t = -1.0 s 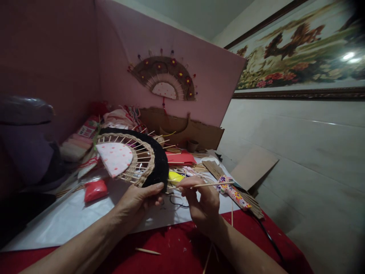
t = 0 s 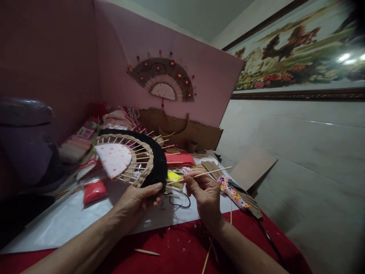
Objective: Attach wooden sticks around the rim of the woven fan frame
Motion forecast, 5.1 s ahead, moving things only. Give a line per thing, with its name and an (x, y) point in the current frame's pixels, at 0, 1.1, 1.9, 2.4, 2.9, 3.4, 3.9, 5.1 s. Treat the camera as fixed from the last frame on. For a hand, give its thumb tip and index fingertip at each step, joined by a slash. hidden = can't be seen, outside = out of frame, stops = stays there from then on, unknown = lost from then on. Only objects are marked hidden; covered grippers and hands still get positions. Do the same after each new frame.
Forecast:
left hand: (164, 185)/(162, 183) (164, 186)/(162, 184) (164, 186)/(163, 183) (163, 186)/(163, 183) (163, 186)/(162, 182) (163, 186)/(162, 183) (163, 186)/(163, 181) (154, 184)/(156, 181)
right hand: (187, 177)/(185, 178) (184, 177)/(184, 179) (185, 176)/(185, 179) (184, 177)/(184, 179) (188, 176)/(188, 180) (186, 178)/(185, 181) (185, 177)/(186, 181) (195, 171)/(193, 173)

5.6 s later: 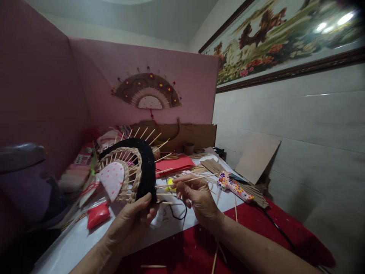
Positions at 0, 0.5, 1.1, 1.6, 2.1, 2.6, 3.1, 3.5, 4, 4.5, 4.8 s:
thin wooden stick: (188, 180) (189, 181) (189, 179) (189, 180) (191, 178) (188, 178) (188, 178) (188, 179) (188, 178) (196, 184) (195, 205)
right hand: (178, 183)/(175, 181) (178, 182)/(176, 182) (180, 181)/(177, 180) (179, 181)/(176, 180) (182, 179)/(180, 180) (181, 178)/(178, 180) (179, 179)/(177, 181) (179, 180)/(177, 182) (182, 178)/(180, 181) (185, 188)/(183, 188) (178, 205)/(170, 206)

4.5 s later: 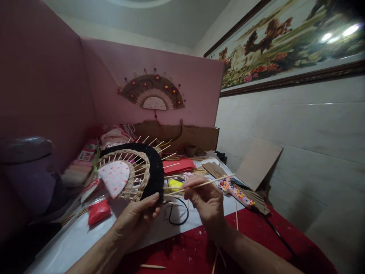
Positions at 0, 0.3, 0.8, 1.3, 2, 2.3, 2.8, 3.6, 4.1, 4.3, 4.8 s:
thin wooden stick: (200, 185) (198, 206) (197, 201) (197, 198) (217, 162) (200, 169) (192, 162) hidden hidden hidden hidden
right hand: (188, 188)/(186, 189) (181, 205)/(173, 206) (182, 201)/(175, 202) (181, 200)/(176, 200) (210, 166)/(205, 172) (198, 168)/(195, 174) (191, 171)/(189, 173) (182, 182)/(181, 186) (173, 203)/(165, 200) (171, 207)/(169, 208) (172, 199)/(174, 202)

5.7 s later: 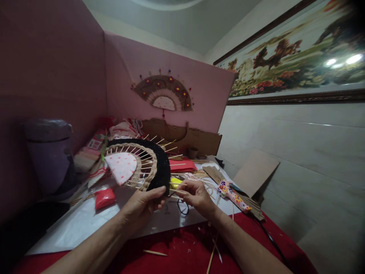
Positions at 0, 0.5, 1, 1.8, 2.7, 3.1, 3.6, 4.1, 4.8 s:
right hand: (177, 192)/(179, 195) (177, 193)/(178, 197) (176, 201)/(179, 209) (178, 196)/(181, 205) (182, 195)/(184, 204) (181, 194)/(183, 197) (181, 194)/(183, 182) (181, 194)/(182, 180) (181, 194)/(180, 179)

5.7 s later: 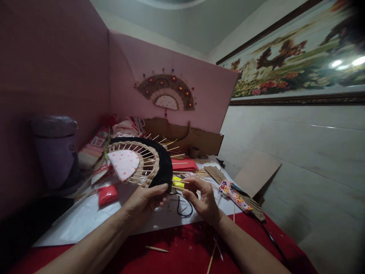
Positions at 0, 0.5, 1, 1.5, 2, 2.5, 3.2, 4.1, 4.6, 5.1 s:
right hand: (183, 192)/(182, 184) (182, 193)/(183, 184) (184, 187)/(182, 180) (185, 184)/(184, 185) (196, 178)/(195, 179) (178, 183)/(176, 185) (180, 178)/(179, 182) (183, 176)/(181, 180) (193, 174)/(193, 178) (175, 189)/(177, 182)

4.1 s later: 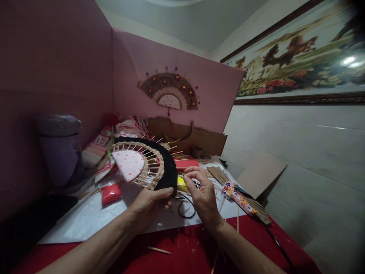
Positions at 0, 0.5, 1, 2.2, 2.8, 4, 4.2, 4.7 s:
right hand: (186, 177)/(184, 181) (197, 175)/(196, 179) (178, 190)/(181, 182) (177, 188)/(180, 184) (178, 187)/(182, 185) (178, 187)/(182, 186) (177, 188)/(183, 186) (180, 191)/(183, 184)

